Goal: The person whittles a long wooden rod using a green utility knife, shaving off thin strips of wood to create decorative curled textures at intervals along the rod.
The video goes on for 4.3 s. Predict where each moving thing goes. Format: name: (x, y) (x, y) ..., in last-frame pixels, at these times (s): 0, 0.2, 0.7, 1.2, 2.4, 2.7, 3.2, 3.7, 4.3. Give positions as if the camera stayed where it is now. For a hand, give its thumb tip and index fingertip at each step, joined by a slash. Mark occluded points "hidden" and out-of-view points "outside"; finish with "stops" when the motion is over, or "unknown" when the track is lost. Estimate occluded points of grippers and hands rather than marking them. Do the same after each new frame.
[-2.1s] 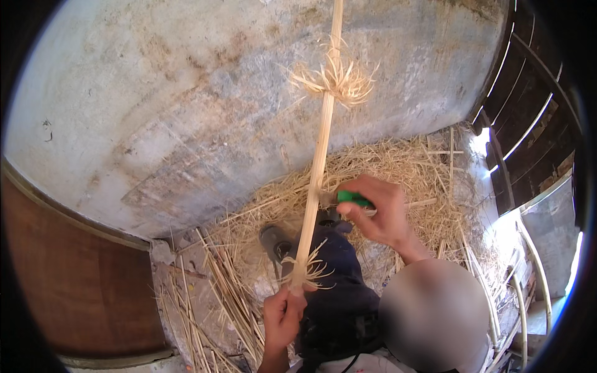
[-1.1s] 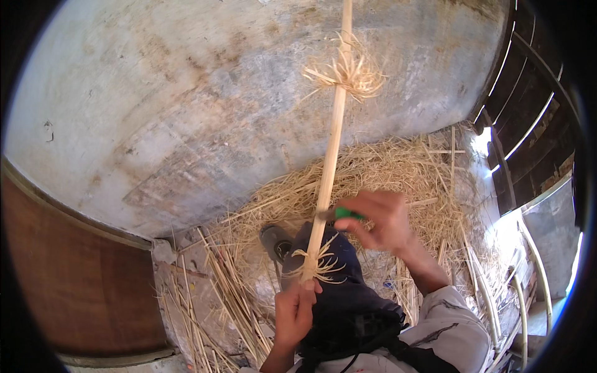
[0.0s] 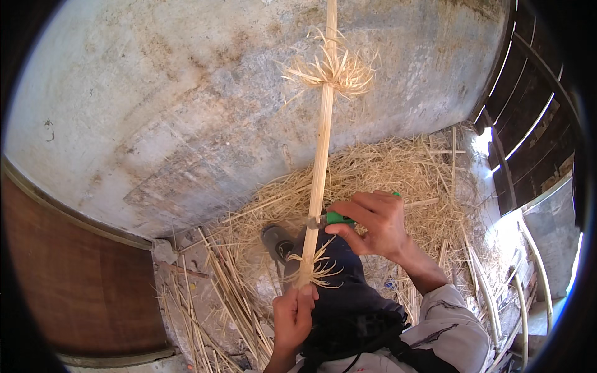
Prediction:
long wooden rod with curled shavings: (322, 157) (329, 163) (314, 155) (322, 147) (321, 157) (315, 155) (314, 161) (319, 155) (338, 171)
green utility knife: (337, 218) (347, 193) (339, 226) (337, 242) (339, 240) (333, 249) (333, 235) (338, 248) (359, 203)
left hand: (305, 286)/(314, 299) (309, 292)/(316, 304) (302, 286)/(311, 294) (308, 282)/(316, 294) (301, 286)/(311, 306) (302, 285)/(309, 304) (304, 289)/(310, 305) (308, 289)/(312, 305) (316, 294)/(318, 312)
right hand: (328, 229)/(336, 210) (335, 201)/(345, 187) (330, 238)/(334, 221) (328, 254)/(334, 234) (332, 255)/(334, 236) (329, 259)/(331, 241) (330, 239)/(336, 222) (332, 258)/(334, 240) (347, 214)/(354, 199)

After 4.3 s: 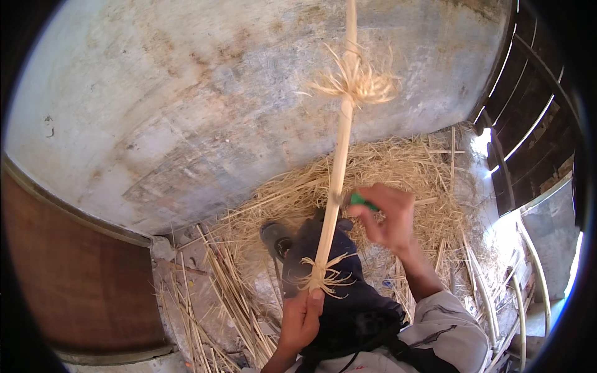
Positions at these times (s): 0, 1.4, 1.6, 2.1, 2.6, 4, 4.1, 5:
long wooden rod with curled shavings: (339, 168) (317, 149) (317, 150) (338, 173) (328, 154) (314, 158) (323, 153) (325, 159)
green utility knife: (360, 200) (335, 229) (335, 229) (373, 159) (339, 243) (345, 220) (340, 234) (340, 235)
left hand: (316, 291)/(318, 308) (306, 284)/(310, 303) (304, 284)/(311, 300) (313, 295)/(316, 312) (308, 282)/(310, 298) (300, 287)/(306, 303) (305, 285)/(311, 301) (310, 286)/(313, 304)
right hand: (348, 210)/(355, 196) (327, 242)/(333, 220) (327, 241)/(333, 219) (358, 164)/(367, 154) (330, 254)/(333, 237) (335, 233)/(336, 216) (333, 246)/(334, 229) (336, 242)/(339, 228)

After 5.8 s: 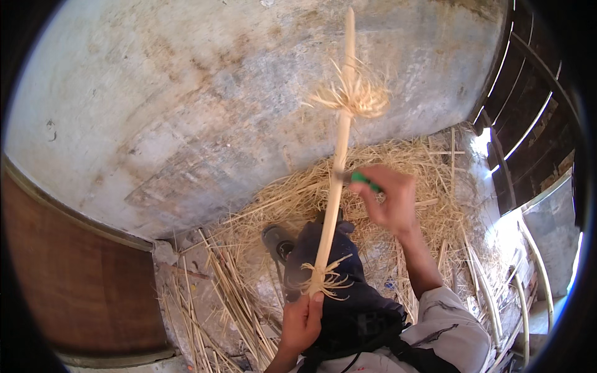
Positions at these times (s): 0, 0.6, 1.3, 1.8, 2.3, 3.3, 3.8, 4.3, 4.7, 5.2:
long wooden rod with curled shavings: (337, 179) (317, 158) (321, 168) (323, 170) (339, 190) (309, 164) (307, 169) (309, 175) (318, 178) (323, 171)
green utility knife: (361, 179) (332, 249) (334, 243) (338, 226) (369, 149) (327, 236) (328, 202) (333, 173) (349, 166) (341, 215)
left hand: (320, 294)/(317, 309) (313, 286)/(314, 294) (316, 291)/(317, 303) (316, 291)/(317, 303) (321, 299)/(321, 314) (303, 289)/(306, 306) (303, 294)/(307, 308) (303, 295)/(306, 310) (307, 295)/(311, 314) (308, 289)/(312, 307)
right hand: (349, 187)/(355, 176) (328, 258)/(332, 242) (329, 250)/(333, 235) (330, 236)/(335, 219) (357, 156)/(362, 150) (320, 248)/(324, 229) (318, 212)/(324, 198) (322, 178)/(328, 168) (339, 172)/(339, 166) (330, 228)/(336, 212)

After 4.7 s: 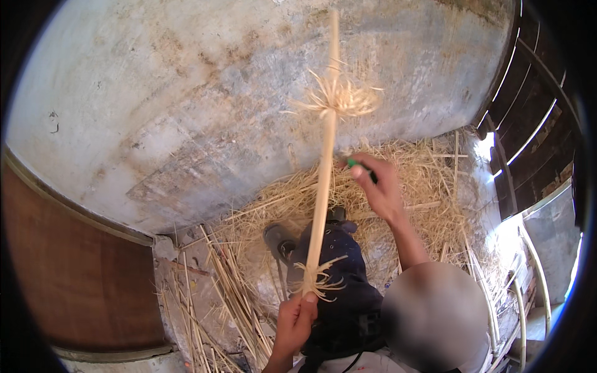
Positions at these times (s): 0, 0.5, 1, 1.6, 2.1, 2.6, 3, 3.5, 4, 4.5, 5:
long wooden rod with curled shavings: (324, 177) (329, 169) (319, 169) (316, 169) (341, 185) (329, 160) (334, 159) (336, 166) (341, 162) (334, 164) (337, 169)
green utility knife: (355, 165) (347, 214) (340, 202) (337, 229) (365, 180) (346, 239) (346, 233) (349, 218) (354, 220) (339, 249) (347, 223)
left hand: (310, 294)/(313, 313) (311, 289)/(315, 307) (308, 290)/(312, 307) (305, 289)/(316, 301) (323, 298)/(326, 306) (307, 290)/(319, 294) (310, 288)/(312, 273) (312, 286)/(313, 271) (310, 288)/(312, 271) (311, 288)/(313, 273) (311, 290)/(313, 278)
right hand: (346, 172)/(345, 165) (336, 228)/(342, 212) (332, 207)/(338, 193) (330, 240)/(334, 224) (353, 190)/(361, 179) (338, 250)/(343, 234) (341, 236)/(347, 222) (342, 225)/(347, 209) (343, 229)/(351, 214) (333, 261)/(337, 244) (338, 231)/(345, 217)

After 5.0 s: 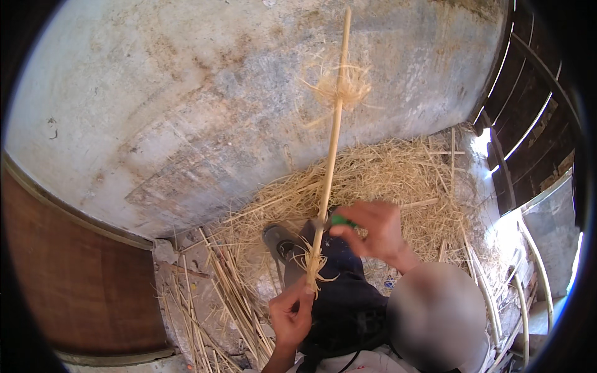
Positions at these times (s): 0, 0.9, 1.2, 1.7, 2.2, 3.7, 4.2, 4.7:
long wooden rod with curled shavings: (330, 168) (338, 177) (333, 164) (333, 171) (330, 175) (223, 157) (211, 167) (272, 160)
green utility knife: (340, 221) (356, 193) (339, 238) (355, 194) (365, 173) (364, 226) (362, 205) (387, 197)
left hand: (307, 288)/(309, 276) (311, 292)/(307, 278) (310, 284)/(305, 269) (311, 291)/(308, 279) (299, 294)/(314, 292) (253, 267)/(265, 263) (246, 274)/(258, 269) (254, 279)/(262, 272)
right hand: (332, 229)/(339, 214) (345, 201)/(350, 189) (332, 247)/(336, 231) (342, 203)/(348, 188) (358, 177)/(355, 170) (367, 232)/(360, 222) (364, 211)/(363, 205) (388, 205)/(385, 195)

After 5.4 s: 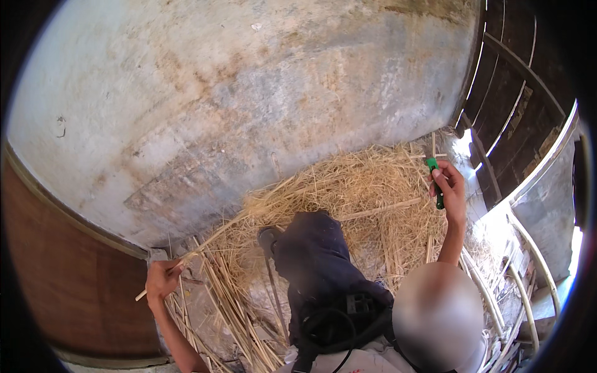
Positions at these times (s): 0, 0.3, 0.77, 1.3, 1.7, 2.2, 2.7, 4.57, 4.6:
long wooden rod with curled shavings: (233, 222) (280, 268) (238, 229) (276, 239) (280, 211) (280, 217) (286, 228) (315, 186) (317, 186)
green utility knife: (435, 173) (434, 177) (438, 180) (393, 187) (393, 183) (397, 197) (406, 200) (327, 196) (326, 195)
left hand: (183, 270)/(182, 262) (195, 288)/(198, 278) (183, 282)/(183, 273) (199, 275)/(200, 265) (200, 233)/(199, 220) (202, 230)/(200, 222) (203, 236)/(201, 229) (254, 240)/(250, 240) (256, 241)/(252, 242)
right hand: (435, 171)/(431, 165) (434, 175)/(432, 168) (434, 179)/(429, 174) (384, 196)/(384, 192) (380, 190)/(384, 186) (385, 206)/(390, 202) (395, 214)/(396, 209) (325, 203)/(329, 192) (325, 200)/(329, 189)

